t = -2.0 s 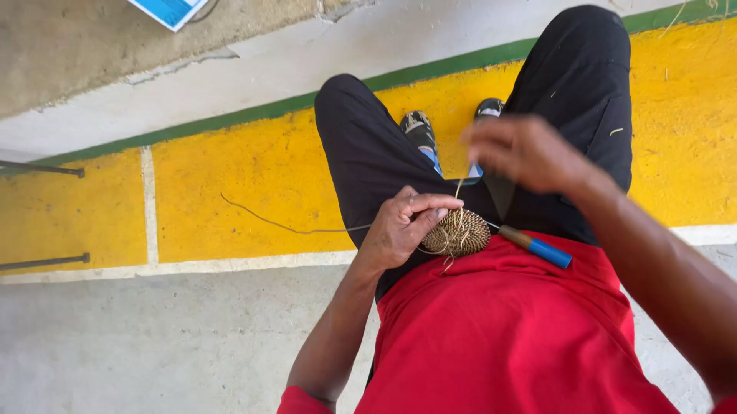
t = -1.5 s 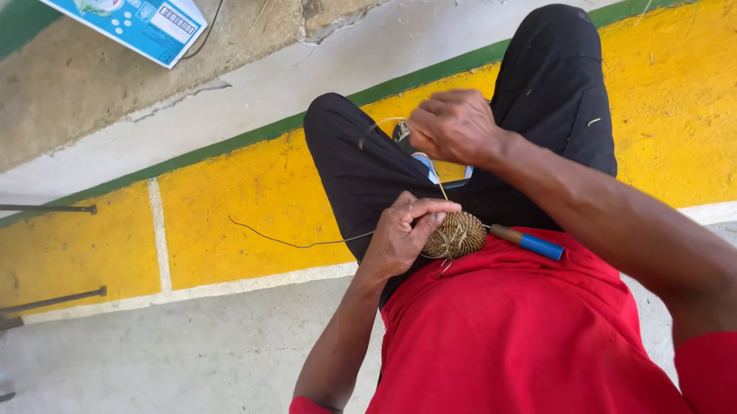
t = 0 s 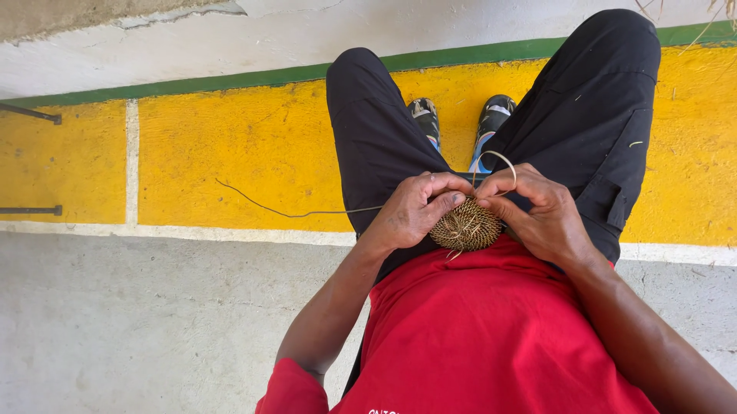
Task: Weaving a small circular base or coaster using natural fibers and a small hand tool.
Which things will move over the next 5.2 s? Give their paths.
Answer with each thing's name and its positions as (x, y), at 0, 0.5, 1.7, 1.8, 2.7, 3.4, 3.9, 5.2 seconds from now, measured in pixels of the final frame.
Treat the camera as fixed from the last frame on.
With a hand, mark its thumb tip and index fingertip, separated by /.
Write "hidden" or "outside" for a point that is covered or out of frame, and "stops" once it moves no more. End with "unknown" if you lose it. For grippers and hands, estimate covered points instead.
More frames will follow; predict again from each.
small round woven coaster: (465, 224) (458, 228) (463, 223) (462, 222) (471, 228) (465, 224) (462, 228) (462, 239)
pale weaving fiber strand: (495, 153) (493, 180) (468, 179) (468, 180) (476, 176) (487, 148) (488, 169) (478, 284)
left hand: (463, 198)/(468, 191) (459, 196)/(467, 189) (458, 201)/(464, 193) (458, 200)/(466, 192) (458, 205)/(474, 196) (458, 200)/(472, 191) (458, 197)/(469, 187) (459, 249)/(454, 239)
right hand: (482, 202)/(484, 194) (469, 210)/(473, 201) (506, 111)/(498, 105) (477, 177)/(463, 172) (511, 219)/(490, 180) (487, 196)/(484, 188) (470, 205)/(475, 196) (479, 245)/(469, 232)

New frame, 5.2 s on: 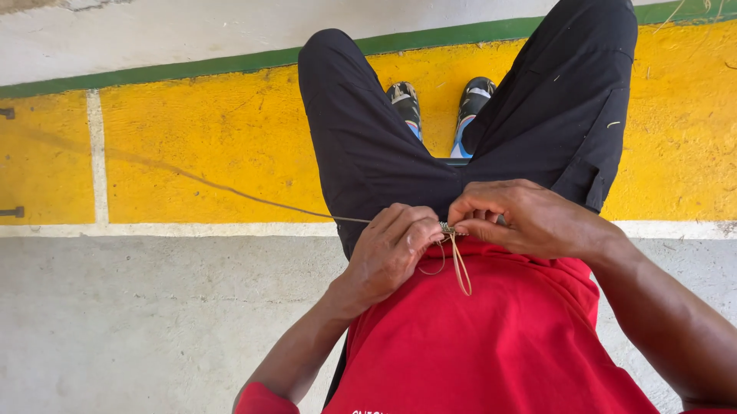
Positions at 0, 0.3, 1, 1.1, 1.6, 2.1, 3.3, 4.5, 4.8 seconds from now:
small round woven coaster: (446, 229) (440, 229) (438, 223) (433, 227) (434, 232) (443, 211) (448, 209) (443, 213) (443, 213)
pale weaving fiber strand: (463, 274) (469, 274) (449, 217) (453, 226) (452, 245) (464, 167) (477, 128) (479, 146) (486, 147)
left hand: (443, 239)/(438, 229) (443, 240)/(435, 227) (438, 235)/(428, 222) (435, 237)/(412, 226) (426, 248)/(423, 234) (436, 195)/(439, 187) (443, 184)/(456, 179) stops
right hand: (463, 235)/(452, 221) (459, 242)/(450, 230) (459, 248)/(457, 225) (460, 247)/(461, 232) (467, 253)/(457, 234) (467, 169)/(460, 171) (475, 189)/(482, 164) (456, 194)/(459, 186) (455, 189)/(461, 184)

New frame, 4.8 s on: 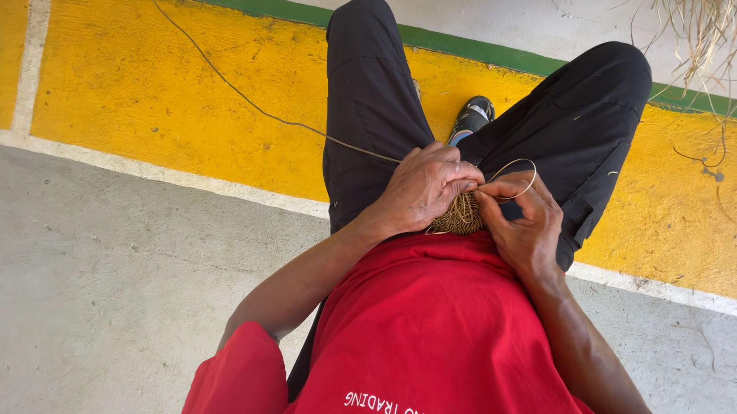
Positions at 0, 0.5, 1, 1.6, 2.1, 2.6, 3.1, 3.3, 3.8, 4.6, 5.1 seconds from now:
small round woven coaster: (461, 213) (458, 214) (476, 219) (475, 219) (477, 221) (470, 213) (469, 212) (467, 214) (469, 219) (477, 212) (475, 215)
pale weaving fiber strand: (524, 160) (509, 166) (481, 233) (482, 201) (512, 175) (521, 160) (516, 158) (513, 161) (506, 173) (486, 176) (489, 172)
left hand: (472, 185)/(479, 186) (470, 188)/(464, 184) (474, 206)/(469, 200) (476, 199)/(473, 195) (477, 197)/(472, 195) (471, 187)/(477, 184) (473, 185)/(478, 181) (476, 191)/(472, 186) stops
right hand: (479, 193)/(488, 189) (473, 206)/(478, 196) (489, 206)/(478, 198) (484, 182)/(472, 186) (554, 120)/(534, 147) (500, 210)/(505, 199) (487, 205)/(494, 193) (486, 201)/(494, 193) (483, 213)/(482, 198) (503, 175)/(491, 161) (492, 126)/(509, 141)

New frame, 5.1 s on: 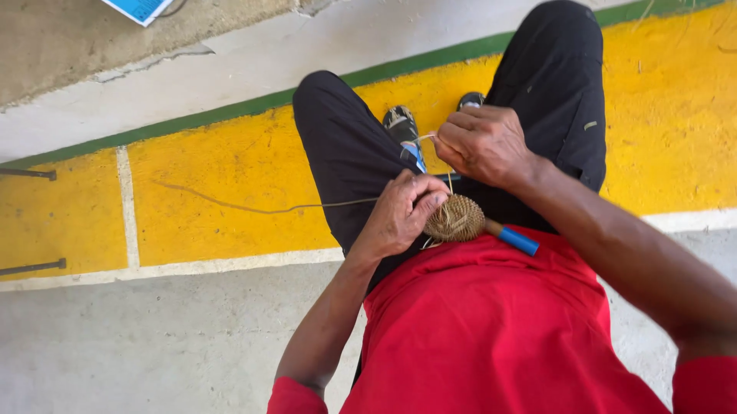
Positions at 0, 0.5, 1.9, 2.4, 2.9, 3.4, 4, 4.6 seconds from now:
small round woven coaster: (455, 219) (455, 215) (450, 219) (453, 228) (454, 242) (458, 245) (459, 232) (457, 222)
pale weaving fiber strand: (449, 177) (466, 148) (466, 163) (460, 185) (462, 245) (482, 275) (470, 220) (479, 209)
left hand: (444, 195)/(444, 193) (451, 204)/(454, 188) (448, 205)/(452, 187) (446, 211)/(450, 202) (449, 241)/(450, 232) (449, 246)/(449, 237) (449, 228)/(448, 219) (454, 212)/(460, 198)
right hand: (433, 138)/(455, 144) (489, 197)/(492, 178) (459, 203)/(460, 193) (472, 209)/(467, 199) (468, 236)/(460, 232) (461, 246)/(453, 241) (488, 201)/(482, 189) (487, 204)/(517, 224)

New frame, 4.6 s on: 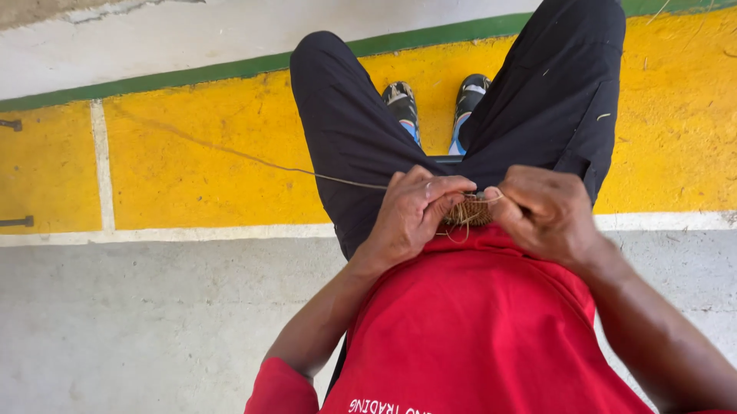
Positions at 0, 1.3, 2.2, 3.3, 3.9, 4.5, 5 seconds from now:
pale weaving fiber strand: (488, 199) (478, 175) (482, 167) (488, 163) (486, 182) (477, 155) (477, 173)
left hand: (463, 200)/(471, 186) (469, 188)/(465, 187) (464, 182)/(476, 177) (462, 187)/(473, 170) (460, 184)/(458, 183) (465, 181)/(462, 179) (461, 184)/(468, 177)
right hand: (498, 195)/(526, 218) (475, 144)/(500, 159) (495, 219)/(489, 201) (482, 195)/(483, 185) (475, 180)/(473, 177) (472, 151)/(489, 158) (509, 162)/(496, 158)

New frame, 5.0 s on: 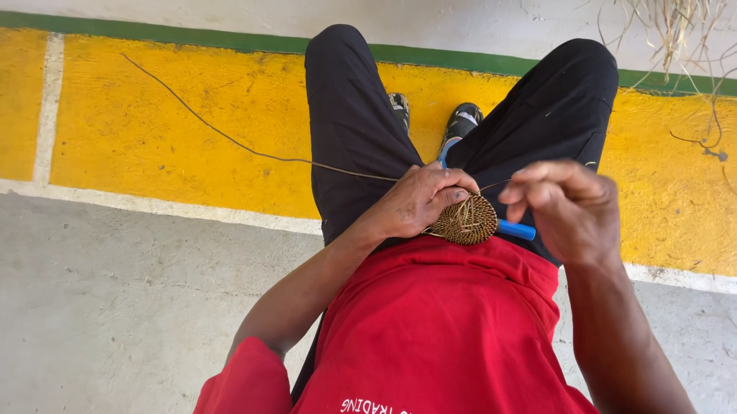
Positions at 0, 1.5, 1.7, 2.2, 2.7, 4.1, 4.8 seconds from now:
small round woven coaster: (466, 220) (464, 224) (469, 226) (483, 233) (485, 225) (479, 222) (477, 222)
pale weaving fiber strand: (493, 185) (498, 192) (496, 204) (484, 233) (491, 194) (512, 187) (510, 190)
left hand: (468, 194)/(474, 188) (467, 206)/(484, 188) (468, 210)/(485, 193) (475, 219)/(478, 211) (490, 202)/(488, 199) (484, 196)/(493, 189) (484, 198)/(494, 190)
right hand: (527, 180)/(514, 175) (483, 210)/(486, 202) (492, 222)/(489, 208) (490, 222)/(485, 210) (498, 184)/(492, 181) (500, 212)/(507, 202) (499, 209)/(503, 201)

